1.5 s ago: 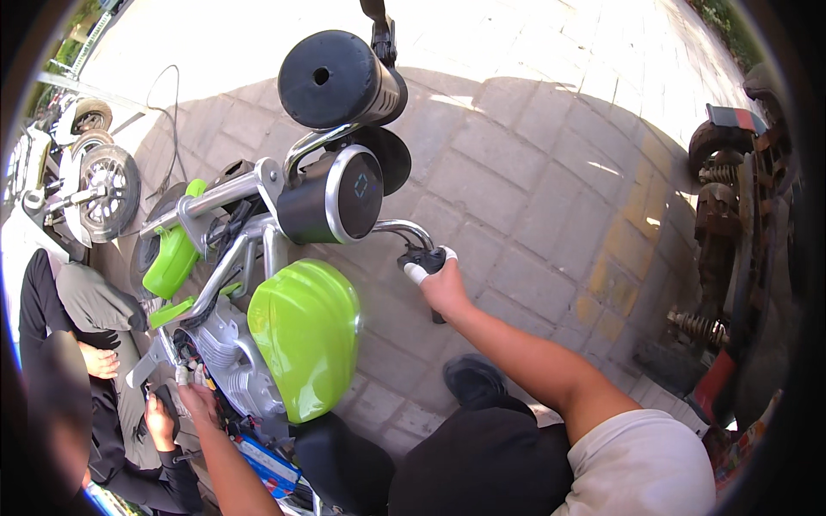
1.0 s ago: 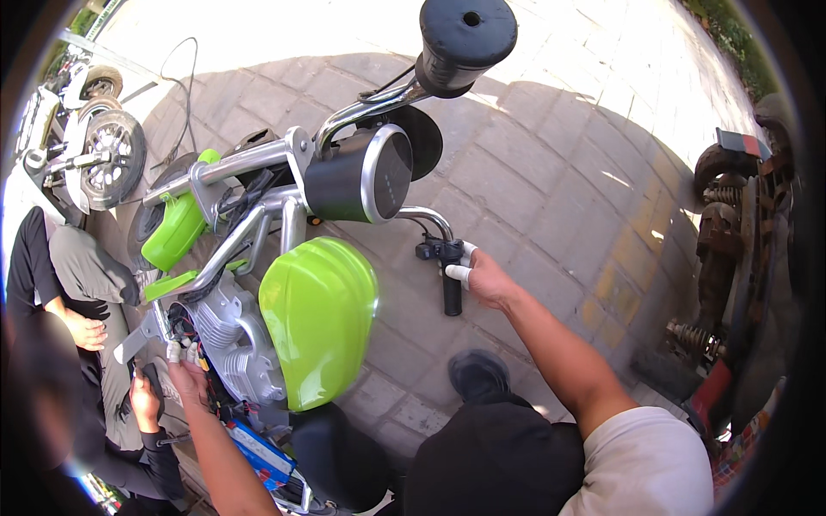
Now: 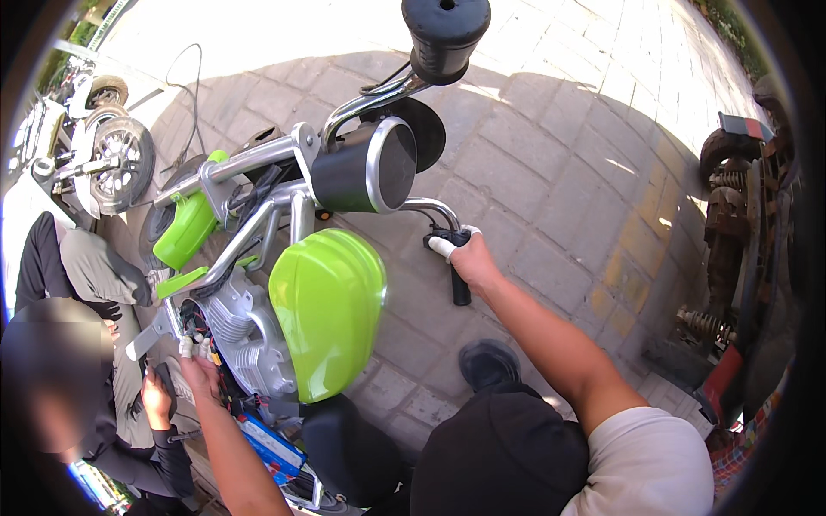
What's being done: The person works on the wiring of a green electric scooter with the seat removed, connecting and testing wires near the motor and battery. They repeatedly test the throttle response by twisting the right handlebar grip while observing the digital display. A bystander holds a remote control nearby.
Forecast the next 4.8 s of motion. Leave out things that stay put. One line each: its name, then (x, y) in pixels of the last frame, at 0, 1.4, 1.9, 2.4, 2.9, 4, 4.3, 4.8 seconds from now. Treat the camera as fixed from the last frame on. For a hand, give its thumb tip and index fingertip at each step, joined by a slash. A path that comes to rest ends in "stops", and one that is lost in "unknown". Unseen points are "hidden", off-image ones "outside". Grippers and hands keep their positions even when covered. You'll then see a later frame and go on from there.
bundle of multicolored wires with connectors: (200, 343) (227, 321) (222, 317) (200, 340) (194, 343) stops
left hand: (185, 337)/(187, 333) (209, 322)/(211, 308) (207, 320)/(208, 308) (185, 337)/(189, 331) stops
right hand: (427, 240)/(454, 233) (481, 201)/(497, 178) (448, 219)/(450, 200) (454, 233)/(454, 225) (435, 234)/(447, 229) (437, 238)/(449, 227) (437, 241)/(452, 227) (449, 255)/(450, 251)

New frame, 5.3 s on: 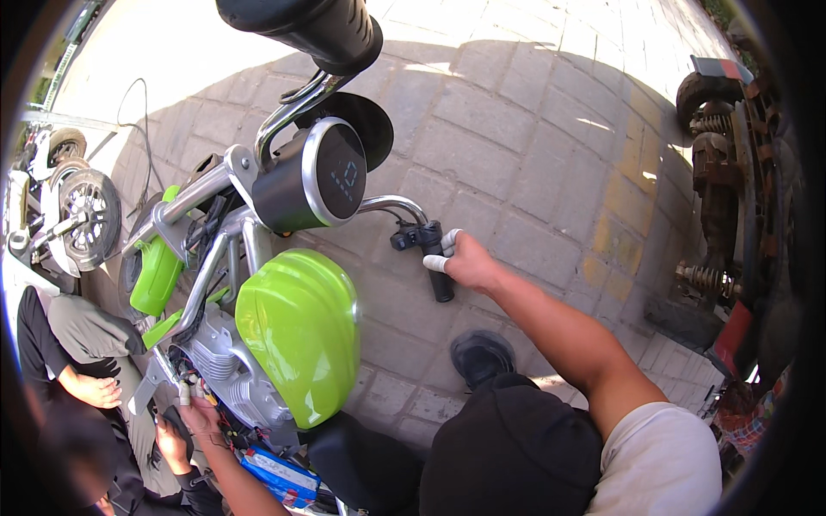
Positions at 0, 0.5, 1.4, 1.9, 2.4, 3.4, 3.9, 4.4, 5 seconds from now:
bundle of multicolored wires with connectors: (194, 383) (193, 384) (195, 385) (196, 385) (195, 386) (195, 386) (194, 386) (211, 369) (208, 352)
left hand: (182, 384)/(186, 377) (182, 385)/(185, 378) (181, 385)/(184, 377) (182, 385)/(185, 377) (182, 385)/(184, 376) (181, 385)/(185, 377) (182, 385)/(185, 375) (200, 374)/(196, 362) (215, 341)/(210, 331)
right hand: (424, 261)/(439, 252) (420, 260)/(438, 248) (410, 235)/(436, 261) (413, 248)/(432, 259) (413, 233)/(433, 256) (421, 259)/(439, 258) (424, 259)/(443, 255) (453, 212)/(453, 198) (191, 364)/(190, 355)

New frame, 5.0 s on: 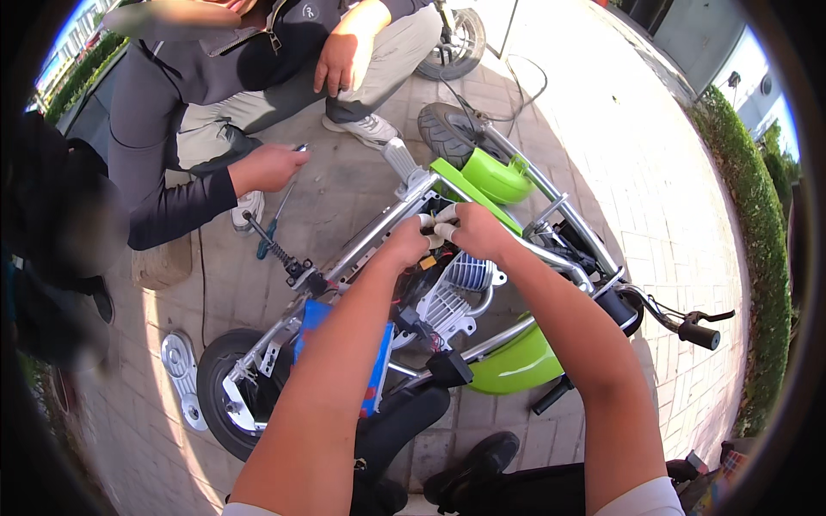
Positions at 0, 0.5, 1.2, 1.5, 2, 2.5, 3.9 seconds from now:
right hand: (442, 227)/(442, 223) (440, 220)/(446, 224) (444, 208)/(446, 216) (440, 219)/(443, 223) stops

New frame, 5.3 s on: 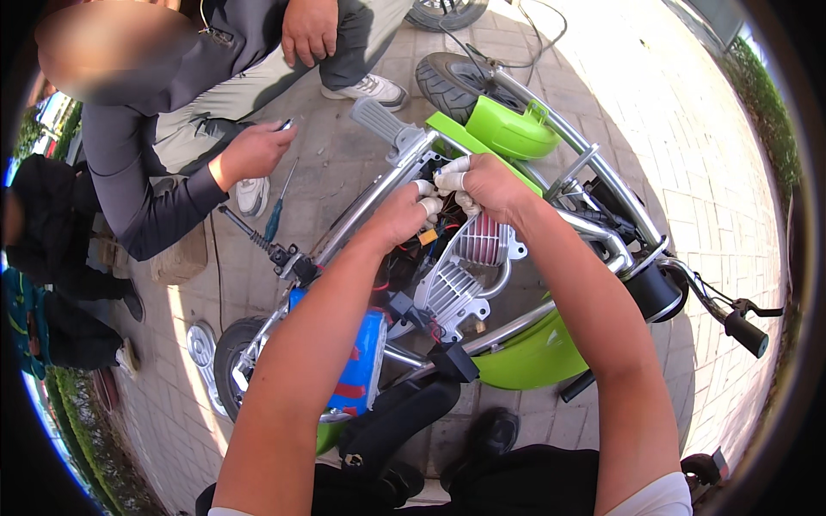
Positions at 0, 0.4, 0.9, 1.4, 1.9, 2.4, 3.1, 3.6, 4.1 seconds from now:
bundle of multicolored wires with connectors: (441, 209) (443, 208) (442, 210) (437, 207) (443, 193) (449, 179) (442, 204) (436, 202) (430, 204)
left hand: (440, 208)/(443, 200) (437, 207)/(447, 195) (438, 205)/(445, 196) (433, 202)/(438, 183) (432, 201)/(440, 184) (443, 198)/(452, 187) (434, 205)/(438, 185) (419, 187)/(423, 181) (419, 187)/(422, 178)
right hand: (436, 178)/(438, 182) (436, 184)/(437, 185) (431, 184)/(433, 187) (433, 190)/(436, 191) (327, 322)/(296, 191) (395, 246)/(379, 219) (348, 351)/(353, 326) (495, 228)/(494, 220) (449, 192)/(454, 192)

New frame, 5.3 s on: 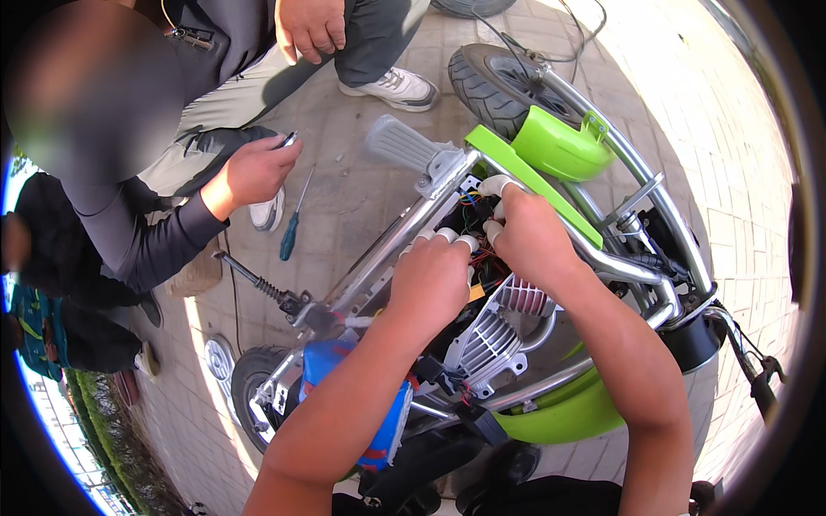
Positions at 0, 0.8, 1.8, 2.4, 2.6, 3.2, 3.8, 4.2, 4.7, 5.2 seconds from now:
bundle of multicolored wires with connectors: (478, 235) (476, 238) (481, 237) (481, 240) (484, 240) (476, 244) (476, 249) (473, 250) (474, 246) (477, 253)
left hand: (461, 275)/(461, 256) (469, 315)/(466, 300) (457, 268)/(463, 251) (454, 267)/(460, 249) (454, 271)/(462, 250) (465, 297)/(469, 282) (456, 285)/(455, 270) (443, 277)/(453, 256) (460, 284)/(460, 256) (443, 284)/(454, 267)
right hand: (493, 227)/(491, 201) (489, 231)/(491, 201) (479, 332)/(484, 288) (483, 354)/(477, 315) (479, 349)/(471, 306) (484, 355)/(483, 305) (524, 299)/(515, 278) (514, 309)/(501, 298) (514, 310)/(500, 300) (564, 312)/(552, 275)

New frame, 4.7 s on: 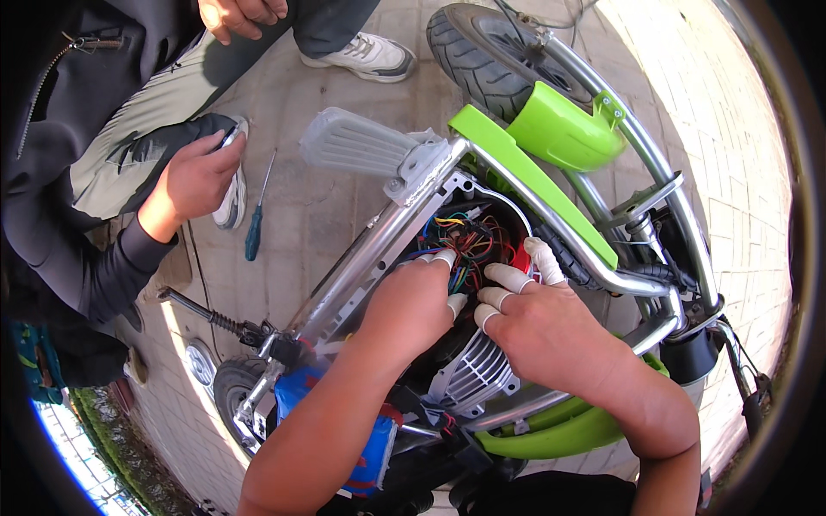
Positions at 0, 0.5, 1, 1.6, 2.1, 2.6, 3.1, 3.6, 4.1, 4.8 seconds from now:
bundle of multicolored wires with connectors: (462, 248) (466, 255) (457, 261) (465, 247) (460, 251) (454, 259) (453, 264) (453, 267) (443, 266) (445, 274)
left hand: (446, 294)/(446, 260) (427, 294)/(439, 271) (427, 291)/(431, 277) (469, 308)/(470, 266) (425, 313)/(458, 292) (425, 329)/(437, 318) (435, 360)/(433, 342) (429, 359)/(434, 345) (427, 334)/(435, 317) (412, 378)/(432, 370)
right hand: (509, 330)/(493, 317) (569, 345)/(559, 304) (635, 383)/(648, 357) (623, 386)/(635, 363) (631, 390)/(641, 363) (627, 391)/(640, 362) (626, 390)/(638, 363) (625, 388)/(639, 364) (624, 392)/(636, 366) (626, 397)/(639, 366)

